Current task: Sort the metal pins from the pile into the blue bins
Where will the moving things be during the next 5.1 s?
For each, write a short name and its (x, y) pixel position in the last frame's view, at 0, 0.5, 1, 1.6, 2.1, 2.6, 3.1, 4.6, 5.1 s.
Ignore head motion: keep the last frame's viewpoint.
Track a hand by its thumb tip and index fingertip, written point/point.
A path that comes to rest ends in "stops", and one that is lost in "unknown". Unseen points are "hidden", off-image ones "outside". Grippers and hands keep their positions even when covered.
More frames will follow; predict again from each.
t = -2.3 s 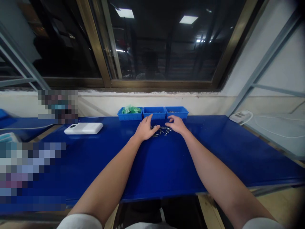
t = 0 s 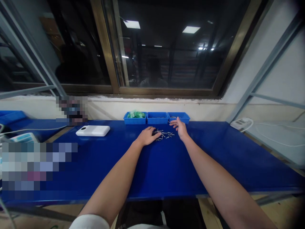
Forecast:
left hand: (160, 134)/(156, 129) (160, 134)/(157, 130) (160, 133)/(157, 131) (161, 134)/(157, 131) (161, 134)/(157, 130) (164, 141)/(159, 129) (165, 139)/(159, 129) (160, 128)/(160, 130) (158, 128)/(158, 127)

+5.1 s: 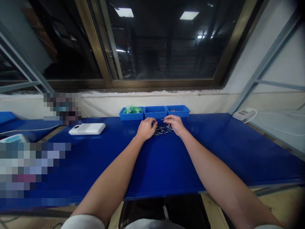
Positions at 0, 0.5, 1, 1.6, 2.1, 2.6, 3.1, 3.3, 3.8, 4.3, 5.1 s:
left hand: (157, 122)/(156, 122) (152, 124)/(153, 124) (156, 127)/(156, 125) (156, 126)/(154, 124) (159, 125)/(160, 121) (157, 122)/(158, 122) (158, 122)/(158, 123) (158, 122)/(155, 118) (162, 134)/(155, 122) (154, 124)/(152, 121) (163, 132)/(160, 123)
right hand: (165, 121)/(164, 120) (169, 119)/(166, 118) (165, 116)/(161, 109) (177, 124)/(182, 124) (162, 121)/(160, 123) (159, 121)/(159, 121) (160, 122)/(159, 121) (163, 121)/(161, 120) (166, 116)/(162, 112) (167, 117)/(164, 114) (162, 124)/(162, 125)

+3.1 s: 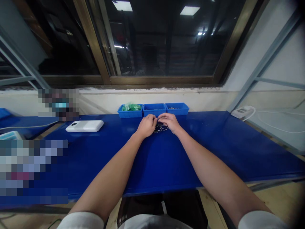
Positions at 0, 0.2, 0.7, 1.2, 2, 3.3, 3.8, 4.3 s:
thin metal pin: hidden hidden hidden hidden hidden (159, 119) (164, 115) hidden
left hand: (157, 119)/(157, 120) (156, 120)/(154, 115) (160, 131)/(154, 120) (153, 122)/(150, 118) (162, 130)/(159, 121) (156, 119)/(157, 120) (155, 120)/(155, 116) (150, 121)/(151, 121)
right hand: (159, 120)/(158, 118) (162, 119)/(160, 118) (165, 114)/(161, 110) (166, 115)/(163, 112) (160, 122)/(160, 123) (161, 119)/(161, 118) (169, 114)/(167, 114) (174, 116)/(176, 106)

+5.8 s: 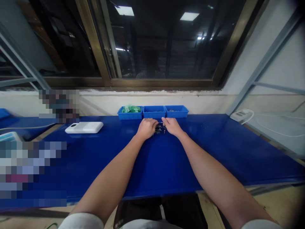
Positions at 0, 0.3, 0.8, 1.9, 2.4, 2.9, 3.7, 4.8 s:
thin metal pin: hidden hidden hidden (170, 123) (166, 125) (160, 123) (159, 122) hidden
left hand: (158, 123)/(158, 124) (157, 123)/(159, 122) (157, 122)/(157, 117) (155, 125)/(152, 119) (156, 125)/(153, 120) (158, 125)/(159, 124) (157, 123)/(158, 123) (159, 129)/(154, 121)
right hand: (162, 118)/(163, 126) (161, 119)/(163, 126) (166, 118)/(164, 118) (174, 121)/(171, 118) (169, 125)/(169, 125) (160, 120)/(163, 126) (160, 120)/(161, 121) (167, 120)/(166, 114)

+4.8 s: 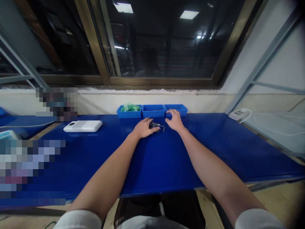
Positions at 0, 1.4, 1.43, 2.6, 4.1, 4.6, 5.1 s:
left hand: (158, 128)/(153, 120) (156, 121)/(158, 121) (156, 121)/(158, 121) (151, 122)/(151, 115) (155, 123)/(157, 122) stops
right hand: (166, 119)/(166, 112) (159, 120)/(158, 122) (159, 120)/(158, 122) (170, 118)/(172, 107) (161, 122)/(159, 124) (160, 121)/(160, 124) (162, 120)/(161, 120)

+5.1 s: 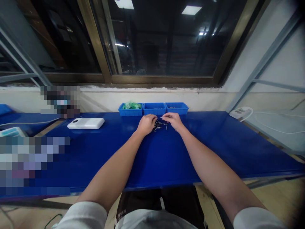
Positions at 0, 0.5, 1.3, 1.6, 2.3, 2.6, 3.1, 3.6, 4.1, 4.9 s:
left hand: (156, 119)/(158, 118) (153, 120)/(154, 121) (158, 123)/(153, 118) (158, 124)/(154, 119) (158, 124)/(155, 120) (157, 122)/(157, 121) (156, 121)/(157, 121) (156, 120)/(156, 118) (152, 121)/(154, 121) (159, 125)/(155, 119)
right hand: (163, 118)/(162, 118) (173, 114)/(173, 108) (169, 117)/(169, 112) (163, 124)/(163, 121) (162, 122)/(162, 123) (160, 121)/(159, 122) (160, 120)/(160, 122) (160, 120)/(160, 117) (173, 116)/(170, 107) (159, 123)/(159, 119)

